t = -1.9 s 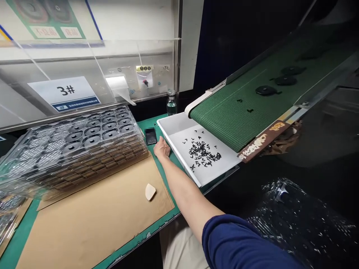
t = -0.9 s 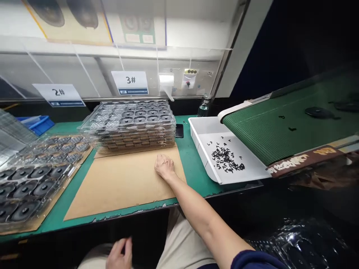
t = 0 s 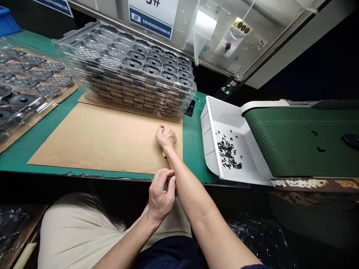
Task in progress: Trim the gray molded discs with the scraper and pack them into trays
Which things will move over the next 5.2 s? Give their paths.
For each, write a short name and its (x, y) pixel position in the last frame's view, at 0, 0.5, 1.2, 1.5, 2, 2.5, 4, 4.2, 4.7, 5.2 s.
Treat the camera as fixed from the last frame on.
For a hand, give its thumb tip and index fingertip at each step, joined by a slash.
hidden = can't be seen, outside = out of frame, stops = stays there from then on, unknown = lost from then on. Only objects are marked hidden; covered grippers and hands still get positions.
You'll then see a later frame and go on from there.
left hand: (173, 178)/(176, 174) (175, 174)/(173, 163) (177, 174)/(177, 171) (178, 175)/(179, 170) (179, 174)/(178, 171) (179, 175)/(179, 174) (187, 172)/(179, 152) (183, 155)/(171, 139) (184, 167)/(179, 151) (187, 194)/(193, 176)
right hand: (161, 128)/(159, 127) (165, 126)/(162, 127) (168, 125)/(164, 125) (168, 125)/(164, 125) stops

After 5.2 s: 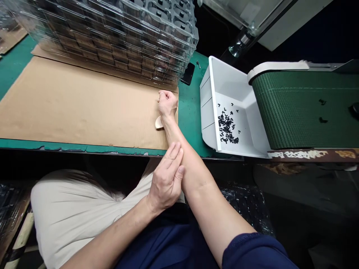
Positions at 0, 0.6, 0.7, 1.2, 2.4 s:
left hand: (181, 167)/(188, 148) (179, 169)/(191, 155) (176, 164)/(188, 146) (182, 176)/(202, 159) (201, 206)/(230, 207)

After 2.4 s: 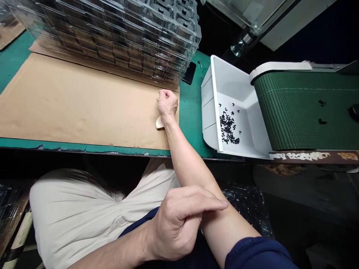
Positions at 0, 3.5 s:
left hand: (203, 209)/(233, 210) (153, 104)/(157, 94)
right hand: (161, 90)/(158, 92) (141, 98)/(141, 96)

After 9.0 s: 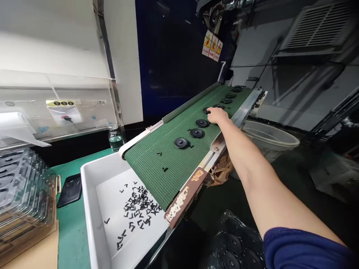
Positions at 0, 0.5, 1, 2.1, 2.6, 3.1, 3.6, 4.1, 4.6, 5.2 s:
gray molded disc: (203, 123) (203, 123) (203, 123) (202, 122) (163, 149) (87, 203) outside outside stops
gray molded disc: (208, 111) (209, 109) (211, 107) hidden hidden (74, 183) outside outside stops
right hand: (209, 115)/(207, 110) (206, 115)/(207, 111) (207, 114)/(206, 111) (201, 114)/(202, 111) unknown

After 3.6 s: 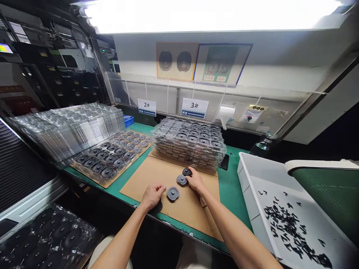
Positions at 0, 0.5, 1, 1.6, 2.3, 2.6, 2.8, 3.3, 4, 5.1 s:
cream wedge-shaped scraper: (203, 201) (203, 201) (203, 201) (203, 201) (198, 204) (185, 222) (169, 254) (174, 261) outside outside
gray molded disc: (156, 206) (158, 206) (169, 242) (156, 254) (152, 260) (151, 259) (154, 259) outside outside outside
left hand: (167, 186)/(164, 192) (163, 182)/(163, 189) (164, 250)/(168, 223) outside/(157, 233) (148, 267)/(152, 236) (149, 266)/(152, 236) (153, 266)/(154, 236) (148, 263)/(157, 246) (149, 259)/(162, 258) (156, 263)/(168, 262)
right hand: (185, 173)/(187, 167) (170, 203)/(168, 200) (173, 229)/(167, 242) (208, 196)/(208, 198) (198, 205)/(201, 201) (187, 224)/(185, 223) (172, 263)/(166, 263) outside outside outside

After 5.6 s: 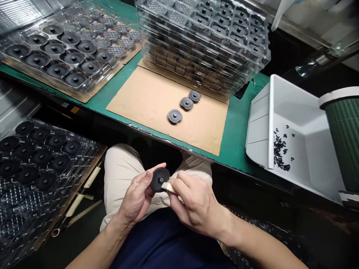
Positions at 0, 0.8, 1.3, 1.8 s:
cream wedge-shaped scraper: (168, 188) (171, 173) (166, 170) (149, 177)
gray molded disc: (160, 179) (157, 177) (155, 173) (151, 182)
left hand: (153, 168)/(163, 165) (148, 167)/(160, 163) (144, 165)/(154, 159) (145, 168)/(156, 164)
right hand: (173, 191)/(173, 194) (174, 181)/(172, 181) (167, 178)/(167, 178) (158, 180)/(154, 177)

